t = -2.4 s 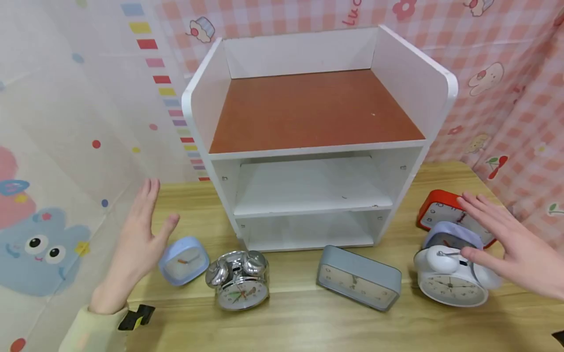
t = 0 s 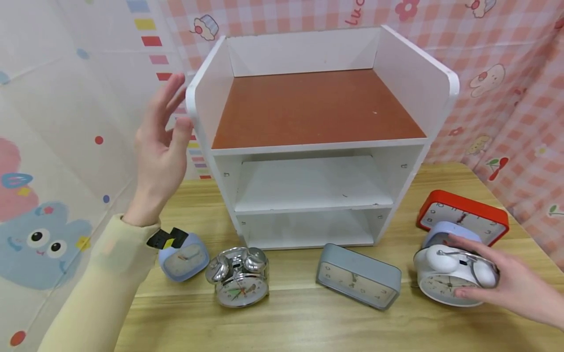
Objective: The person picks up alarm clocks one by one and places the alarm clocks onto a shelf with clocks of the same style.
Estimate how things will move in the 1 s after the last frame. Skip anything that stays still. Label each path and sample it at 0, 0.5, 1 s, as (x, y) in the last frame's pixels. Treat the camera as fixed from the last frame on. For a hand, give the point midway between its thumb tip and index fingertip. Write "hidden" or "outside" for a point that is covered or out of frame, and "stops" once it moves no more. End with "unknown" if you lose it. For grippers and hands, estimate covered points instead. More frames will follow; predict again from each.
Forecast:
left hand: (190, 98) (202, 95) (200, 94)

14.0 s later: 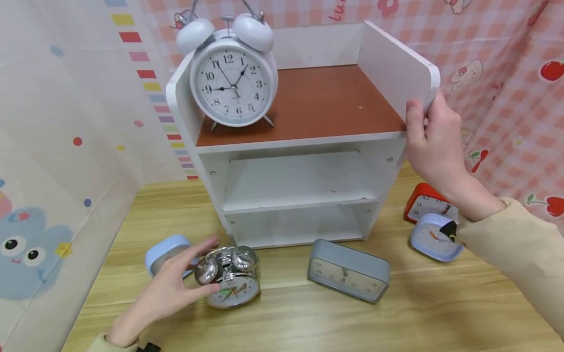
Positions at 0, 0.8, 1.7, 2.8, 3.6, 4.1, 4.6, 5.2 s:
chrome twin-bell alarm clock: (231, 277) (230, 277) (230, 278) (244, 261) (286, 218) (301, 184) (321, 145) (340, 102)
left hand: (221, 258) (228, 264) (227, 268) (241, 255) (276, 216) (287, 184) (304, 146) (321, 100)
right hand: (400, 98) (400, 101) (399, 102) (399, 104) (400, 105) (400, 107) stops

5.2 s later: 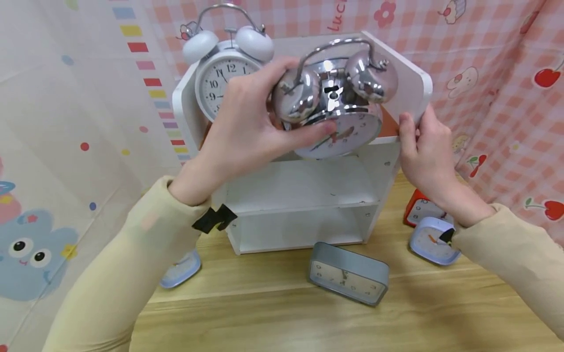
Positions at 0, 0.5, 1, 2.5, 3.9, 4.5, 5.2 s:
chrome twin-bell alarm clock: (335, 108) (344, 86) (350, 85) (355, 82) (354, 76) stops
left hand: (318, 106) (332, 76) (345, 72) (351, 58) (346, 42) stops

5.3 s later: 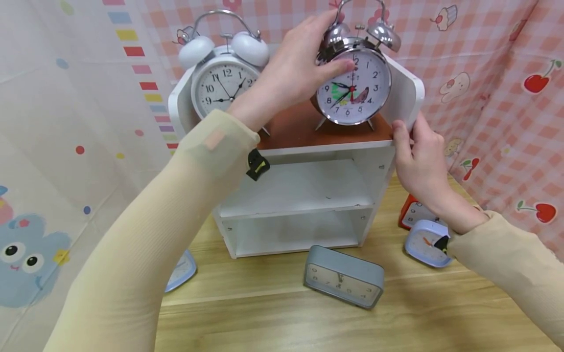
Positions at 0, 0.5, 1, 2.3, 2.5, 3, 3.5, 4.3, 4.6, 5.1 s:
left hand: (342, 45) (351, 30) (349, 22) (251, 34) (220, 45) (173, 83) (176, 98) (184, 99) (189, 101) (189, 104)
right hand: (387, 120) (389, 121) (387, 122) (395, 126) (394, 138) (401, 161) (380, 192) (356, 231) (349, 241) (341, 254)

